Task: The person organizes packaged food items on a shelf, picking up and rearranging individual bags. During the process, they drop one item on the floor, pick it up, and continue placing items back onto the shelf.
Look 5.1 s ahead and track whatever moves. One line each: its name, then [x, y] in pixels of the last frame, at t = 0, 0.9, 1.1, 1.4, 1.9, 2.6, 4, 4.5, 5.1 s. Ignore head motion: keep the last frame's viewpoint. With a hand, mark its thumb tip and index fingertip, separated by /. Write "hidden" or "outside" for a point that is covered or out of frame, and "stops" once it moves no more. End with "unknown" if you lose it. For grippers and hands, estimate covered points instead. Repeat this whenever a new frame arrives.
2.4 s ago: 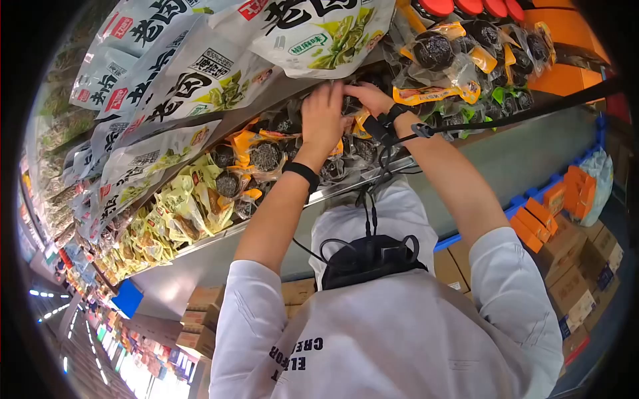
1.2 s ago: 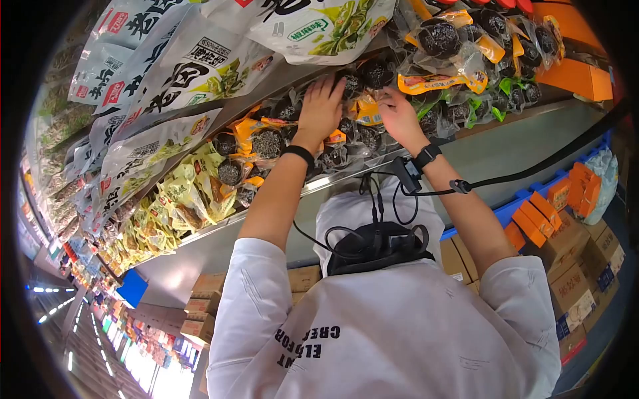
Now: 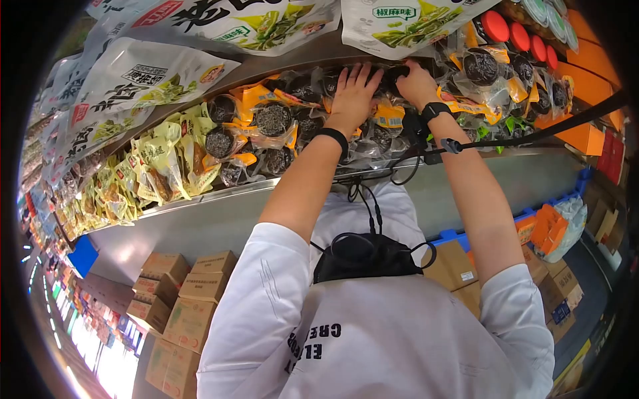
dark round snack in clear and orange packet: [394, 78] [399, 86] [399, 88] [403, 110] [479, 158] hidden [414, 225] [404, 224] [442, 229]
left hand: [376, 100]/[381, 70] [374, 97]/[379, 68] [373, 97]/[379, 68] [374, 100]/[379, 65] [398, 136]/[402, 110] [434, 175]/[444, 152] [394, 138]/[400, 118] [410, 144]/[407, 116] [394, 145]/[403, 130]
right hand: [402, 76]/[406, 64] [409, 98]/[415, 85] [416, 97]/[413, 86] [423, 128]/[415, 122] [498, 169]/[505, 164] [450, 151]/[450, 148] [417, 229]/[416, 235] [412, 222]/[407, 223] [444, 237]/[444, 236]

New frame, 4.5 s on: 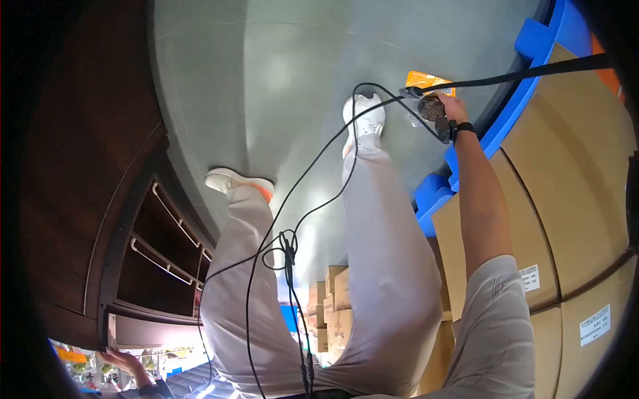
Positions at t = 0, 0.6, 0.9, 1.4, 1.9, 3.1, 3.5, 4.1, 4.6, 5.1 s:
dark round snack in clear and orange packet: [429, 102] [453, 121] hidden hidden hidden outside outside outside [107, 382] [99, 352]
left hand: [106, 349]/[98, 349] [113, 337]/[101, 334] [112, 347]/[99, 339] unknown
right hand: [438, 86]/[435, 94] [494, 144]/[491, 136] unknown

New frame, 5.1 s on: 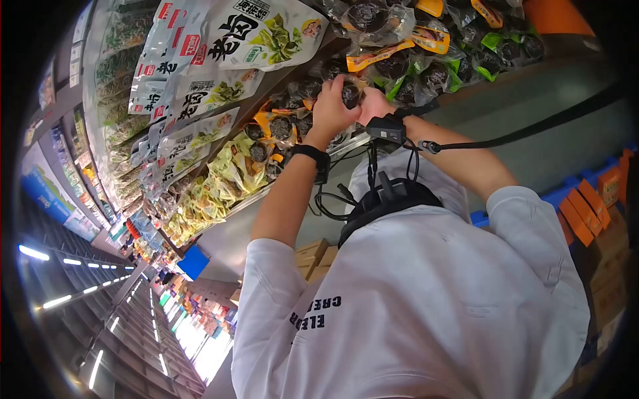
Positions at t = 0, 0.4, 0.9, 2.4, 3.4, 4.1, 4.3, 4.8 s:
dark round snack in clear and orange packet: [350, 95] [355, 78] hidden [354, 59] [347, 59] stops
left hand: [358, 105]/[344, 75] [357, 82]/[348, 53] [358, 76]/[351, 42] [334, 84]/[334, 68] [276, 155]/[269, 146] [306, 246]/[303, 243] [304, 247]/[301, 245] [300, 246]/[299, 244]
right hand: [358, 87]/[346, 85] [372, 66]/[359, 64] [358, 74]/[356, 80] [353, 54]/[352, 56] [373, 105]/[379, 92] [357, 97]/[362, 89] [356, 92]/[360, 81] [343, 104]/[358, 107]

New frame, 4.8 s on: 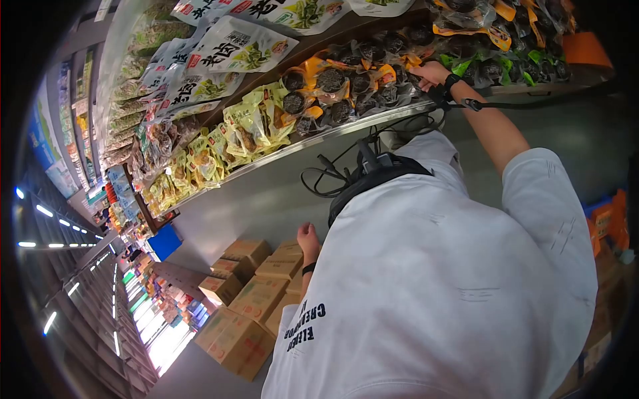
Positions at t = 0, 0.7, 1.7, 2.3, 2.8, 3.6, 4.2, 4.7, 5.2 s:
dark round snack in clear and orange packet: [411, 68] [386, 59] [275, 149] [266, 148] [279, 166] [340, 138] [386, 114] [412, 97] [373, 77]
left hand: [310, 224]/[308, 223] [267, 150]/[267, 146] [278, 130]/[308, 102] [292, 134]/[286, 99] [307, 155]/[282, 102] [337, 132]/[342, 102] [376, 123]/[395, 84] [403, 114]/[415, 83] [378, 97]/[369, 69]
right hand: [408, 70]/[418, 79] [414, 32]/[435, 45] [262, 120]/[288, 111] [268, 117]/[276, 105] [285, 110]/[283, 109] [351, 155]/[345, 98] [402, 126]/[388, 81] [416, 118]/[408, 90] [413, 79]/[410, 65]

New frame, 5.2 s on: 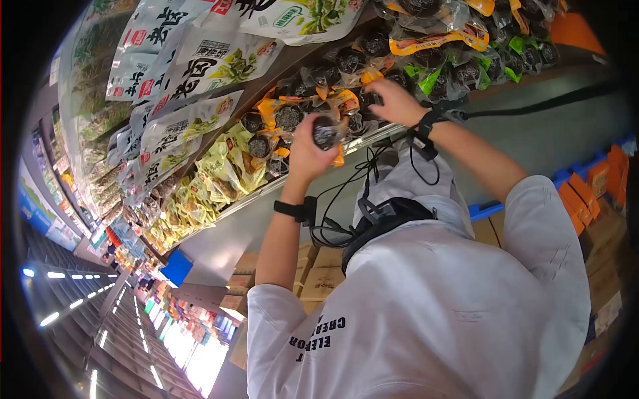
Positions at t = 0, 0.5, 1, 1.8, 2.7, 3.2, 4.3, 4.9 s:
dark round snack in clear and orange packet: [326, 135] [290, 210] [301, 236] [314, 240] [324, 242] [321, 241] [315, 238] [321, 234]
dark round snack in clear and orange packet: [396, 80] [395, 92] [396, 98] [387, 91] [389, 86] [389, 80] [386, 74] [383, 74]
left hand: [338, 147]/[322, 116] [301, 211]/[278, 202] [314, 236]/[291, 231] [324, 243]/[306, 235] [333, 244]/[314, 237] [330, 244]/[310, 235] [325, 238]/[307, 232] [330, 237]/[311, 228]
right hand: [375, 108]/[369, 92] [402, 88]/[384, 70] [411, 100]/[389, 81] [400, 106]/[375, 80] [406, 97]/[374, 73] [400, 89]/[378, 68] [393, 72]/[370, 59] [390, 85]/[382, 74]

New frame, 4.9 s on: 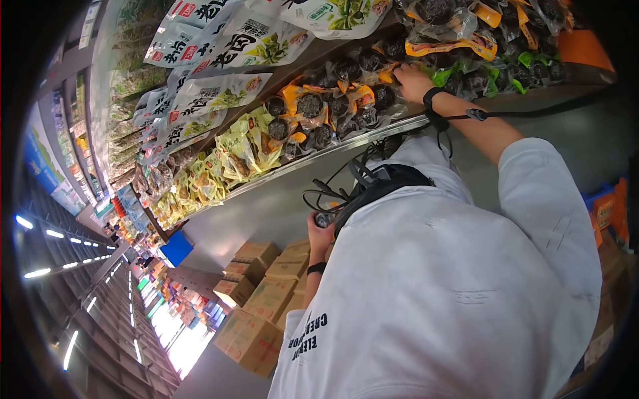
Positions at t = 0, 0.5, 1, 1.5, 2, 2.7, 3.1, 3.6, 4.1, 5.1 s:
dark round snack in clear and orange packet: [324, 218] [306, 203] [396, 100] [420, 100] [422, 99] [422, 100] [417, 99] stops
dark round snack in clear and orange packet: [382, 97] [382, 97] [382, 97] [382, 97] [382, 97] [382, 97] [382, 97] [387, 95] [386, 100] [370, 133]
left hand: [333, 222]/[316, 211] [316, 207]/[298, 197] [391, 115]/[390, 86] [420, 116]/[422, 90] [425, 112]/[422, 89] [425, 113]/[422, 93] [378, 109]/[374, 92] [385, 98]/[382, 84] [385, 117]/[385, 91] [367, 150]/[378, 115]
right hand: [405, 86]/[399, 75] [407, 83]/[401, 76] [512, 153]/[513, 151] [471, 276]/[465, 273] [490, 241]/[486, 242] [502, 215]/[500, 216] [499, 193]/[497, 195] [500, 209]/[497, 210] [493, 199]/[490, 201] [394, 122]/[397, 91]

